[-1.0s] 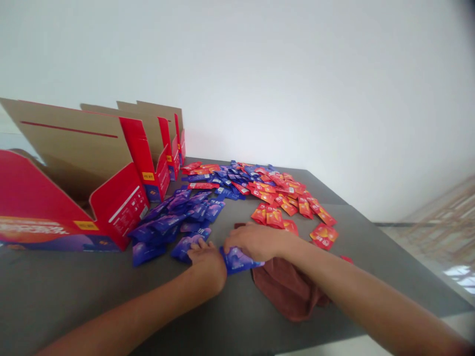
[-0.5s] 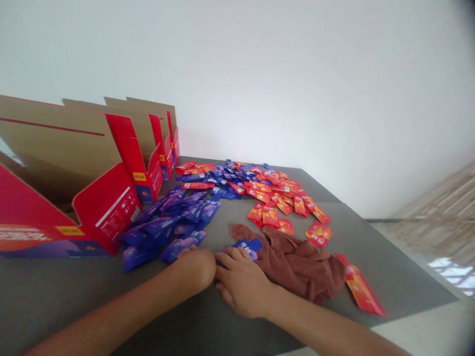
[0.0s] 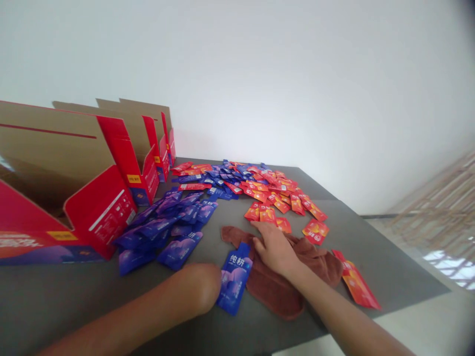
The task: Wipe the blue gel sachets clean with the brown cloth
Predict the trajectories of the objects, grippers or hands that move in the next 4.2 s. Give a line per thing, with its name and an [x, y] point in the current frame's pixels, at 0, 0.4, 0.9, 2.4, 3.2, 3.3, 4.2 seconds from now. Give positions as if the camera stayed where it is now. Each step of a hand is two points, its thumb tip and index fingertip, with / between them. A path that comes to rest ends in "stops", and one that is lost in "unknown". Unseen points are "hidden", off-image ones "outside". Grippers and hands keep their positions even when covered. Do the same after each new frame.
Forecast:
brown cloth: [286, 275] [278, 268] [294, 264] [299, 259] [295, 259] [294, 257] [293, 254]
blue gel sachet: [234, 278] [231, 276] hidden [230, 287] [229, 283] [229, 282] [228, 273]
left hand: [216, 294]/[217, 285] [220, 311]/[232, 276] unknown
right hand: [255, 240]/[250, 225] [249, 222]/[247, 222] [235, 284]/[230, 278] [236, 261]/[236, 261] [224, 260]/[222, 256] [222, 252]/[220, 248] [235, 264]/[228, 260]

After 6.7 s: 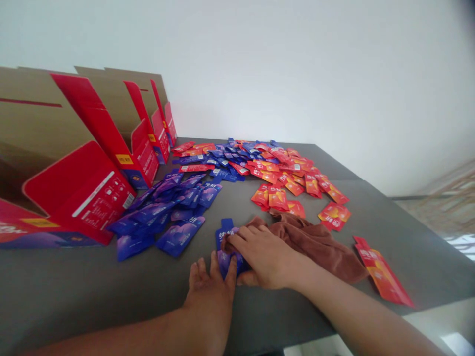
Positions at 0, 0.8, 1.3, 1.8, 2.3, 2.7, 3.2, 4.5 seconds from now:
blue gel sachet: [231, 252] [228, 243] [226, 244] stops
left hand: [220, 303]/[232, 261] [216, 270]/[229, 248] [216, 269]/[230, 248] [218, 269]/[230, 248] [219, 269]/[230, 248] [219, 269]/[230, 248] [220, 269]/[229, 250] [214, 268]/[229, 246]
right hand: [242, 284]/[232, 247] [230, 236]/[224, 237] [231, 232]/[224, 234] [233, 228]/[223, 229] [234, 228]/[224, 231] [228, 238]/[218, 241] [230, 244]/[219, 246] [249, 235]/[245, 241]

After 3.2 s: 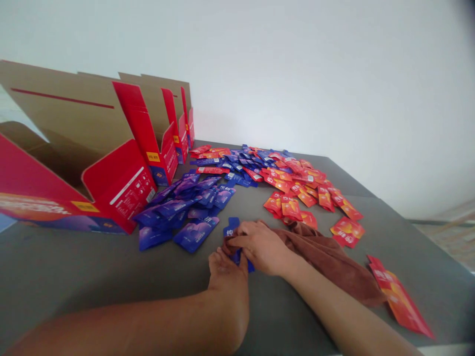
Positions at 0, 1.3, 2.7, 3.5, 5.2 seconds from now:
brown cloth: [322, 256] [333, 249] [350, 262] [372, 260] [257, 227]
blue gel sachet: [237, 248] [237, 247] [236, 245] [239, 251] [208, 222]
left hand: [232, 269]/[240, 252] [226, 267]/[240, 249] [222, 248]/[225, 230] [227, 249]/[231, 233] [226, 258]/[224, 223]
right hand: [242, 246]/[232, 247] [262, 240]/[257, 245] [249, 265]/[240, 269] [271, 244]/[266, 248] [240, 185]/[242, 180]

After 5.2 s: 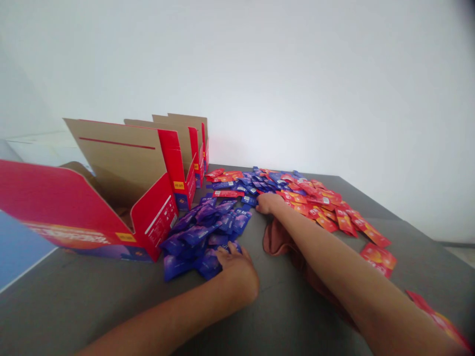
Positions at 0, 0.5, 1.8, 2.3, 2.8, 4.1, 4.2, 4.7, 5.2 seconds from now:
brown cloth: [293, 257] [293, 257] [469, 302] [384, 297] [377, 283] [368, 279] stops
blue gel sachet: [229, 249] [229, 252] [237, 255] [235, 256] [248, 268] stops
blue gel sachet: [252, 202] hidden [302, 296] [302, 296] [305, 295] [288, 285] stops
left hand: [248, 290]/[242, 249] [249, 273]/[242, 257] [256, 275]/[249, 262] [253, 275]/[245, 261] [254, 307]/[264, 275] [262, 320]/[278, 297] [263, 320]/[277, 298] [263, 322]/[277, 300] [261, 324]/[276, 303]
right hand: [256, 208]/[258, 204] [269, 206]/[272, 201] [395, 203]/[382, 172] [280, 284]/[270, 275] [271, 267]/[267, 262] [281, 268]/[271, 268] [281, 283]/[274, 285] [278, 277]/[269, 277] [279, 288]/[268, 285]

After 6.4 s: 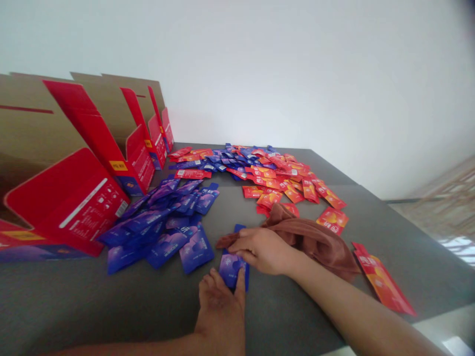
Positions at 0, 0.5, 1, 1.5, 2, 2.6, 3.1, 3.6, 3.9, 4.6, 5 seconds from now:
brown cloth: [303, 240] [304, 240] [305, 239] [308, 240] [308, 240] [309, 238] [308, 238] [312, 238] stops
right hand: [240, 256]/[229, 256] [241, 261]/[229, 262] [240, 261]/[229, 262] [241, 262]/[229, 264] [239, 265]/[227, 268] [243, 249]/[232, 249] [242, 255]/[231, 256] [243, 261]/[230, 262] [243, 257]/[232, 257] [239, 272]/[226, 274] [239, 253]/[228, 253]

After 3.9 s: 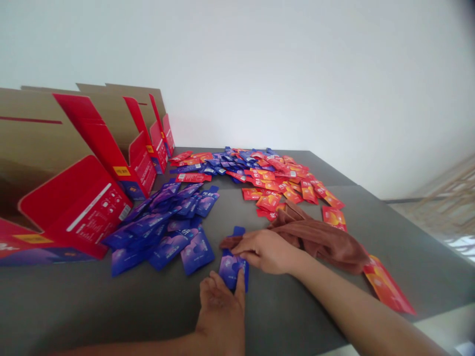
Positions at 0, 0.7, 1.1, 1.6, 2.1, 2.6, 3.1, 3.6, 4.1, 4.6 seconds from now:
right hand: [243, 258]/[231, 258] [238, 273]/[226, 275] [239, 255]/[228, 254] [242, 266]/[229, 268] [254, 262]/[241, 266] [236, 267]/[225, 268] [234, 270]/[222, 273] [240, 265]/[224, 270] [246, 248]/[231, 249] [252, 245]/[237, 248]

